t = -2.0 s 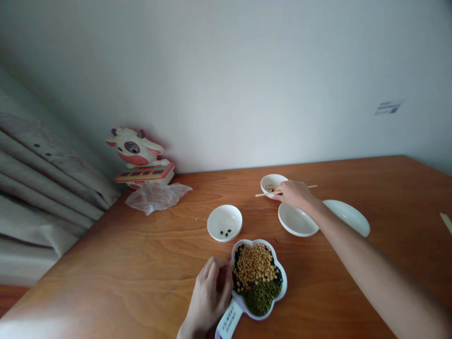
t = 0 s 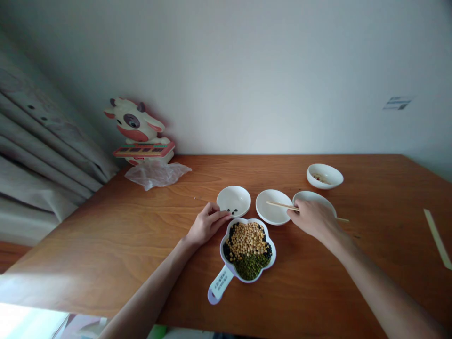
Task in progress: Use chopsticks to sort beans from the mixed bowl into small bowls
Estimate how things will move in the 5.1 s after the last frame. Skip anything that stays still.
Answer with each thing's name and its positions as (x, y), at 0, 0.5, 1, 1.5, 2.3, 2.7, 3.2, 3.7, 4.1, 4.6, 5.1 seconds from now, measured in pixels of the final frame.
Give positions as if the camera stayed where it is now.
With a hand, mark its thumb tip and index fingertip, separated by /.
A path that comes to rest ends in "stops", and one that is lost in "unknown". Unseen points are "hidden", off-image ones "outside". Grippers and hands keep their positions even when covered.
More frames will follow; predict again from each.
wooden chopsticks: (307, 212) (312, 218) (332, 285) (303, 283) (302, 286) (301, 286) (302, 283) (300, 287) (299, 285) (289, 289) (301, 283)
wide empty white bowl: (315, 204) (299, 208) stops
left hand: (227, 218)/(230, 213) (224, 222)/(221, 223) (227, 238)/(230, 232) (235, 232)/(227, 239) (234, 233)/(224, 242) stops
right hand: (291, 208)/(297, 215) (287, 210)/(300, 214) (356, 284)/(329, 283) (314, 277)/(296, 271) (312, 281)/(297, 285) (333, 296)/(292, 279) (336, 288)/(288, 275) (312, 274)/(286, 274) (317, 276)/(285, 273) (311, 299)/(283, 286) (289, 263)/(277, 268)

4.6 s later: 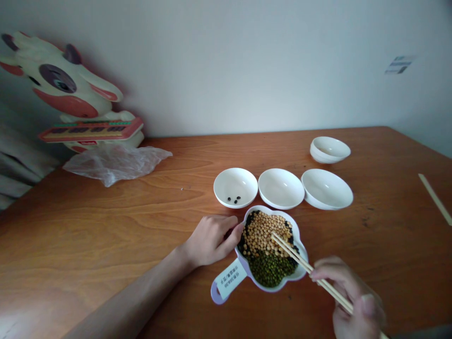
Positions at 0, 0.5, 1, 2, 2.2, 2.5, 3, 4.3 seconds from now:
wooden chopsticks: (328, 286) (358, 283) (317, 182) (288, 189) (291, 189) (297, 190) (291, 193) (289, 193)
right hand: (369, 299)/(315, 281) (336, 258)/(311, 264) (274, 189)/(293, 205) (257, 180)/(285, 206) unknown

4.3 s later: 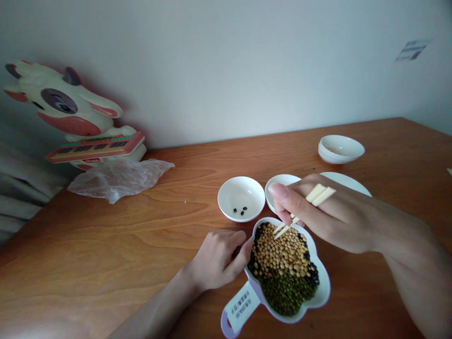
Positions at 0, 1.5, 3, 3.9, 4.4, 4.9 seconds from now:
wooden chopsticks: (302, 209) hidden (318, 209) (344, 195) (362, 185) (335, 205)

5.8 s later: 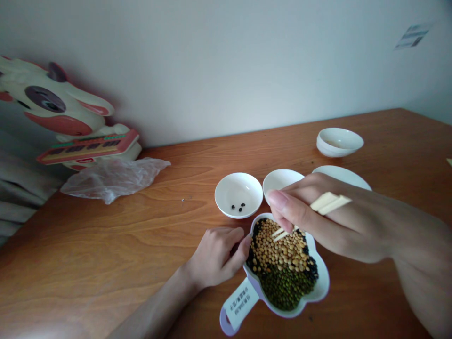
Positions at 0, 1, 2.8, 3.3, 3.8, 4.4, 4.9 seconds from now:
wooden chopsticks: (309, 215) (307, 214) (364, 178) (369, 175) (342, 190) (315, 205) (318, 203)
right hand: (264, 207)/(305, 233) (266, 204)/(302, 229) (375, 123)/(367, 189) (362, 120)/(357, 185) unknown

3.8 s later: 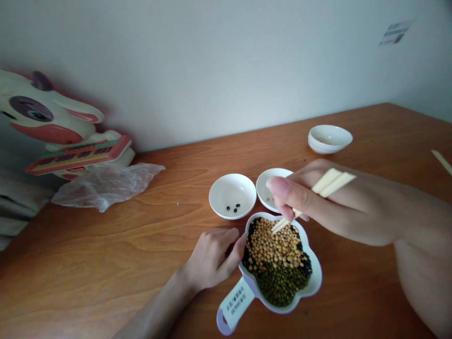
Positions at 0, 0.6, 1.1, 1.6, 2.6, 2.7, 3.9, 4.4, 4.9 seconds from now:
wooden chopsticks: (325, 187) (302, 203) (304, 200) (310, 203) (332, 194) (350, 184) (387, 175) (296, 207) (291, 206)

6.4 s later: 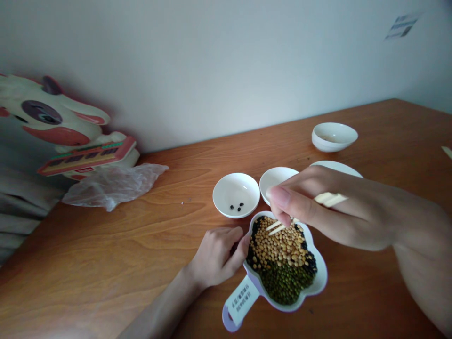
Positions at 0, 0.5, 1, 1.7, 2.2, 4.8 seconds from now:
wooden chopsticks: (305, 212) (305, 210) (364, 170) (374, 172) (324, 209) hidden
right hand: (268, 202)/(294, 230) (269, 198)/(293, 227) (361, 114)/(350, 179) (376, 127)/(353, 181) (284, 196)/(307, 227) unknown

